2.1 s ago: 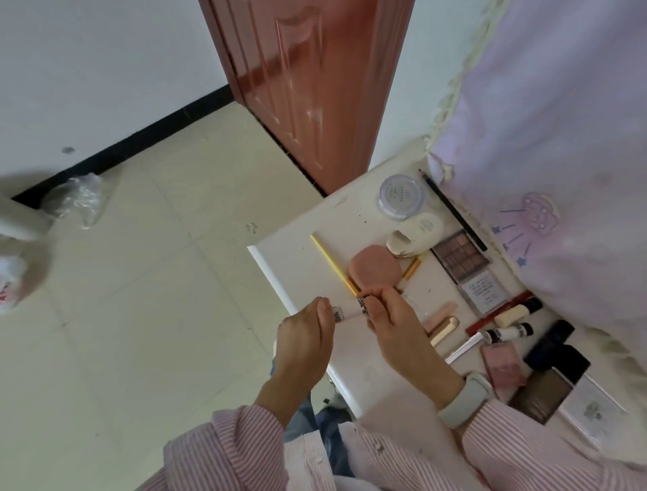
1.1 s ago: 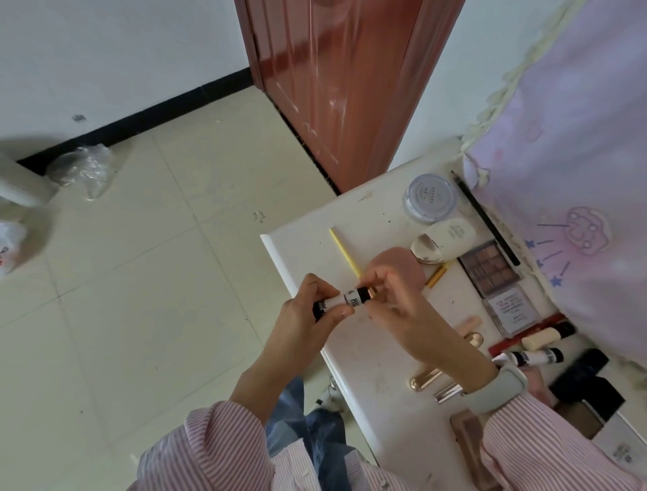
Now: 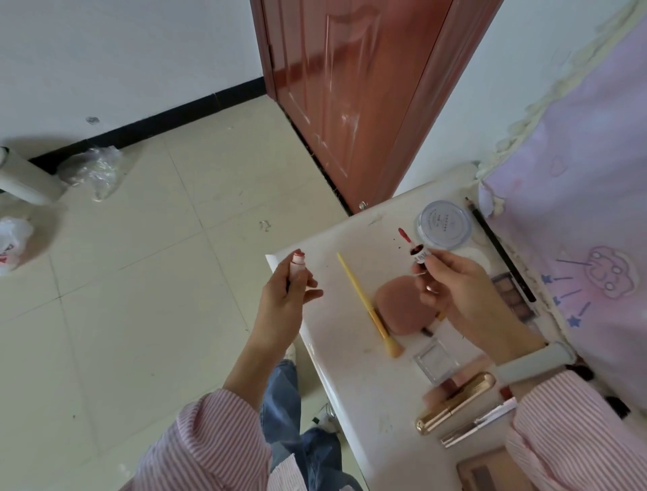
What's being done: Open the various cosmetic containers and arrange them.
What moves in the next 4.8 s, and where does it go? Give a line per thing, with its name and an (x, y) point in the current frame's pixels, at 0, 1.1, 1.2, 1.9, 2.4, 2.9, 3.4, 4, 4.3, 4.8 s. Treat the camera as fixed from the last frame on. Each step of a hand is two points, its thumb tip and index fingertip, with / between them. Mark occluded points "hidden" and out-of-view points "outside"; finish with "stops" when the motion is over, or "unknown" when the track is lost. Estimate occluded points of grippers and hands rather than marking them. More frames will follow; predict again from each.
white lip tint bottle: (297, 265) (380, 232) stops
lip tint cap with red applicator: (418, 252) (397, 230) stops
round loose powder jar: (443, 228) (443, 228) (443, 228) (491, 239) (361, 323) (371, 326) (389, 327) (381, 292) (386, 284) (423, 278)
round translucent jar lid: (445, 223) (445, 223) (445, 223) (492, 229) (377, 325) (390, 324) (410, 328) (467, 217) (447, 214) (447, 202)
left hand: (302, 261)/(315, 261) (384, 233)/(375, 221) (383, 236)/(370, 216) (386, 257)/(398, 253) (342, 282)/(376, 282) (358, 284)/(403, 310) (378, 276)/(423, 314) (357, 252)/(400, 276) (365, 255)/(394, 265) (392, 251)/(420, 260)
right hand: (422, 259)/(411, 254) (396, 236)/(403, 229) (401, 238)/(408, 215) (503, 220)/(518, 210) (350, 352)/(373, 280) (364, 346)/(379, 282) (402, 363)/(382, 280) (447, 236)/(477, 214) (446, 234)/(464, 228) (406, 308)/(416, 231)

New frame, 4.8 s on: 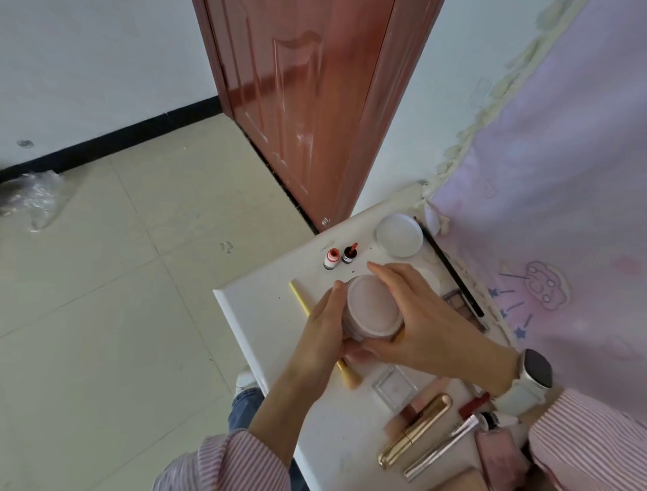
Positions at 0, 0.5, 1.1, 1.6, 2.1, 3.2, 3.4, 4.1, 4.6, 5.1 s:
round loose powder jar: (372, 308) (399, 234) (403, 241) (390, 265) (402, 270) (378, 269) stops
pink cushion compact: (360, 330) (360, 330) (360, 330) (360, 330) (360, 330) (360, 330) (353, 339) (288, 360) (276, 342) (278, 343)
left hand: (340, 281)/(370, 287) (274, 289)/(267, 276) (269, 296)/(262, 280) (267, 297)/(262, 282) (268, 298)/(262, 284) (278, 307)/(268, 291) (277, 313)/(267, 292) (274, 305)/(316, 308) (264, 304)/(316, 321) (271, 307)/(311, 326)
right hand: (356, 341)/(362, 259) (386, 252)/(399, 205) (392, 258)/(394, 220) (380, 285)/(377, 236) (390, 286)/(389, 240) (358, 368)/(340, 320) (355, 363)/(344, 311) (310, 379)/(299, 320) (296, 354)/(286, 320) (304, 332)/(301, 317)

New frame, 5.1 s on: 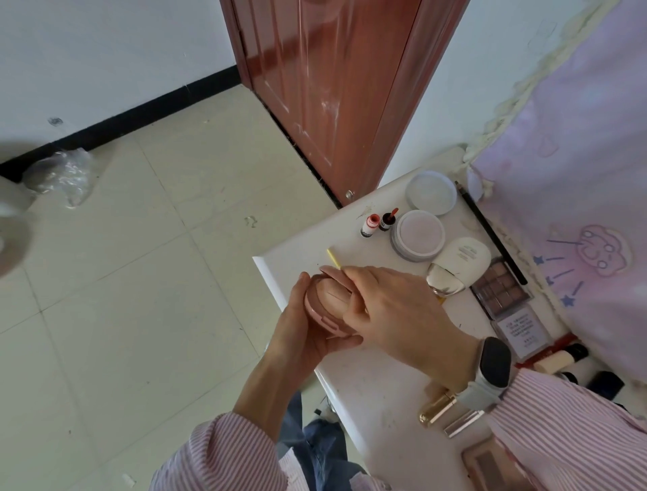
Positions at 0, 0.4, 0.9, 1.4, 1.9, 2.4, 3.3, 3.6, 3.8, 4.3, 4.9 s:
pink cushion compact: (332, 302) (312, 300) (299, 269) (306, 264) (313, 266) stops
white oval bottle: (466, 260) (466, 260) (466, 260) (466, 260) (466, 260) (464, 264) (472, 341) (440, 372) (422, 373) (387, 399) (315, 490)
shiny gold bottle cap: (443, 280) (443, 280) (443, 280) (443, 280) (443, 280) (443, 279) (501, 336) (483, 350) (467, 365) (435, 392) outside
large yellow brush with tan bristles: (334, 259) (334, 259) (334, 259) (334, 259) (366, 265) stops
left hand: (314, 271)/(353, 290) (295, 264)/(334, 290) (299, 261)/(277, 228) (304, 258)/(294, 225) (315, 271)/(299, 234) (314, 265)/(297, 230) (482, 364)/(453, 291) (449, 380)/(432, 335) (438, 382)/(424, 343) (396, 381)/(387, 374) (320, 425)/(329, 433)
right hand: (351, 294)/(345, 281) (336, 276)/(338, 274) (333, 275)/(331, 258) (367, 287)/(365, 272) (368, 278)/(382, 277) (446, 291)/(437, 251) (457, 294)/(454, 313) (450, 349)/(446, 340) (446, 324)/(433, 326) (416, 355)/(411, 337) (402, 427)/(403, 405)

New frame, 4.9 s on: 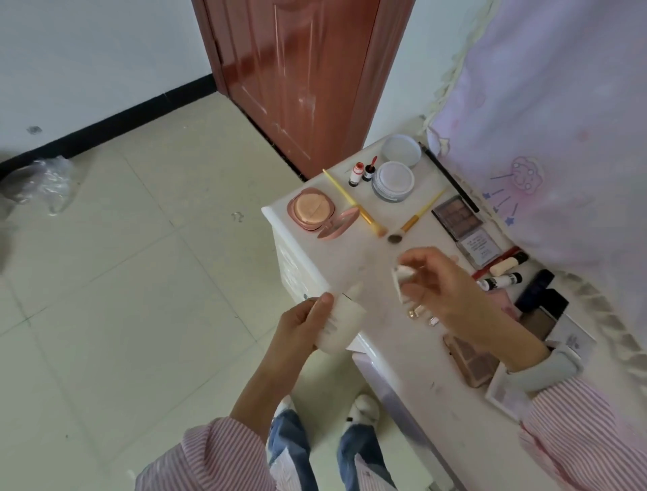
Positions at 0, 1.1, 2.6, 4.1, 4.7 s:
white oval bottle: (341, 324) (355, 254) stops
shiny gold bottle cap: (404, 281) (370, 250) stops
black makeup pencil: (451, 179) (451, 179) (457, 274) (413, 209) (434, 204)
left hand: (338, 290)/(342, 315) (373, 261)/(338, 257) (443, 286)/(426, 269) (385, 310)/(397, 279) (420, 273)/(407, 259)
right hand: (396, 284)/(395, 261) (372, 245)/(379, 234) (494, 264)/(483, 260) (457, 203)/(435, 196) (431, 258)/(423, 256)

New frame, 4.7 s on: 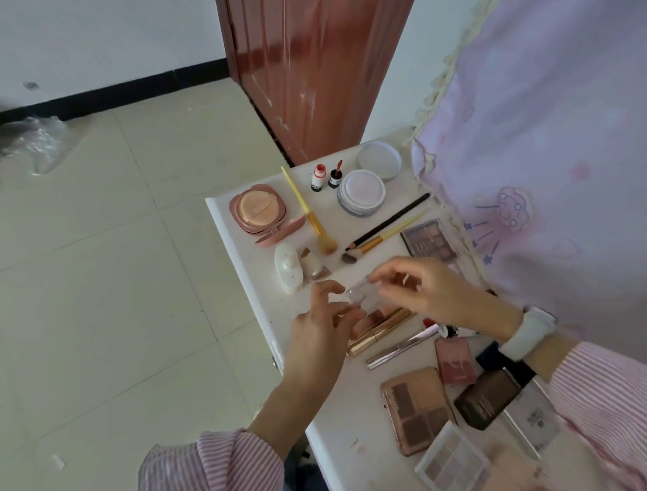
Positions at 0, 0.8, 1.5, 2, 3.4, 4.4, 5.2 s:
small yellow brush with dark bristles: (382, 237) (381, 238) (369, 209) (318, 208) stops
dark nine-shade eyeshadow palette: (428, 242) (428, 242) (428, 242) (428, 242) (394, 308) (426, 237) (424, 236)
clear four-shade eyeshadow palette: (445, 286) (445, 286) (445, 286) (445, 286) (445, 286) (445, 286) (457, 273)
left hand: (360, 305)/(345, 287) (335, 331)/(341, 320) (335, 328)/(341, 318) (336, 329)/(342, 319) (399, 279)/(405, 277) (414, 241)/(402, 219) (385, 296)/(394, 287)
right hand: (375, 290)/(365, 286) (391, 210)/(390, 213) (377, 215)/(380, 212) (332, 207)/(332, 204) (411, 339)/(393, 303) (483, 203)/(481, 201) (432, 284)/(457, 233)

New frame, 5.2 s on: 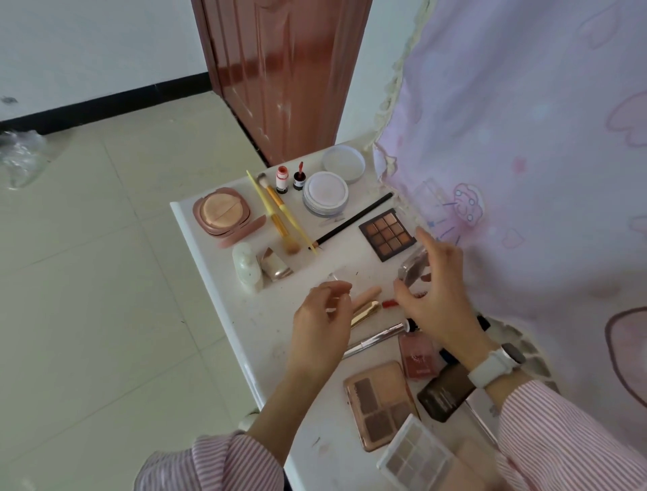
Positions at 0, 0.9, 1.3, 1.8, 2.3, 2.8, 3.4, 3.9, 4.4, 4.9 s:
clear four-shade eyeshadow palette: (413, 267) (353, 322) (372, 330) (396, 270) (421, 272) stops
small clear square compact: (337, 280) (337, 280) (337, 280) (337, 280) (337, 280) (337, 280) (325, 293) (312, 318) (309, 330) (334, 330)
left hand: (344, 292)/(353, 283) (337, 288)/(365, 278) (368, 286)/(399, 303) (384, 264)/(392, 273) (408, 263)/(407, 270) (321, 315)/(322, 296) (291, 329)/(299, 317) (293, 329)/(308, 328) (304, 321)/(319, 320) (324, 321)/(339, 317)
right hand: (391, 278)/(412, 228) (366, 333)/(358, 312) (395, 325)/(385, 313) (458, 242)/(443, 238) (471, 253)/(462, 249) (372, 286)/(371, 276) (318, 294)/(319, 274) (314, 317)/(319, 293) (313, 340)/(305, 314) (346, 312)/(340, 301)

